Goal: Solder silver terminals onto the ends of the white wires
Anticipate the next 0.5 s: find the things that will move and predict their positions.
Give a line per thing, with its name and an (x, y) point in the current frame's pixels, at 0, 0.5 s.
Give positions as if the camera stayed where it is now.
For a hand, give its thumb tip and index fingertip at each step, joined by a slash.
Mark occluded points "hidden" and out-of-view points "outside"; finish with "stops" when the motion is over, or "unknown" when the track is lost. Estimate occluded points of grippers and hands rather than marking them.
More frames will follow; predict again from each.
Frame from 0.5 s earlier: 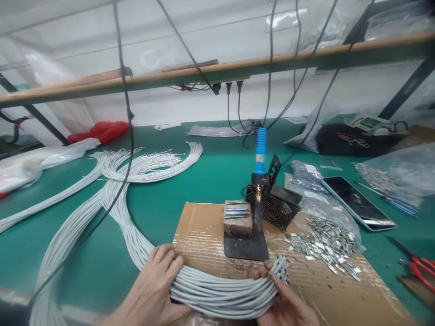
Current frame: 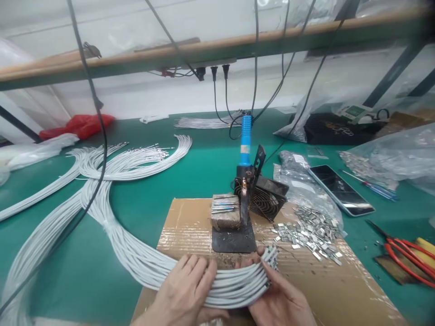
left hand: (219, 276)/(210, 263) (226, 292)/(211, 263)

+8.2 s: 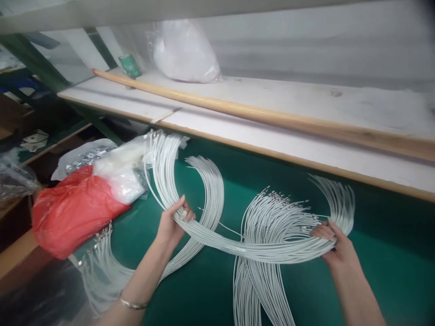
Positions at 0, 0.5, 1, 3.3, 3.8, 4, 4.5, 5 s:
tied bundle of white wires: (241, 250) (217, 213) (223, 182) (217, 191) stops
white wire bundle with silver terminals: (185, 254) (185, 254) (185, 254) (172, 301) (186, 265) (183, 265) (171, 267) (173, 256)
single white wire: (231, 230) (231, 230) (231, 230) (231, 230) (231, 230) (229, 229) (235, 200) (251, 201)
left hand: (184, 195)/(188, 196) (155, 189)/(158, 193) (184, 164)/(188, 165) unknown
right hand: (330, 217)/(326, 220) (263, 156)/(260, 158) (238, 160)/(241, 157) (185, 208)/(188, 227) (222, 213)/(224, 214) (237, 238)/(239, 239) (234, 210)/(239, 207) (248, 218)/(252, 211)

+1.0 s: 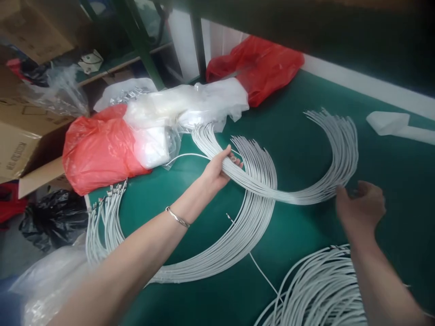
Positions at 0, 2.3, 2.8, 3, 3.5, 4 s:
tied bundle of white wires: (279, 196) (261, 202) stops
white wire bundle with silver terminals: (214, 262) outside (179, 264) (176, 265) (167, 265) (176, 263)
single white wire: (264, 275) (264, 275) (264, 275) (256, 262) (282, 228) (326, 261)
right hand: (330, 175)/(335, 170) (223, 277)/outside (259, 242)/(260, 242) (269, 294)/(269, 291) (279, 246)/(286, 243) (314, 293)/(325, 282)

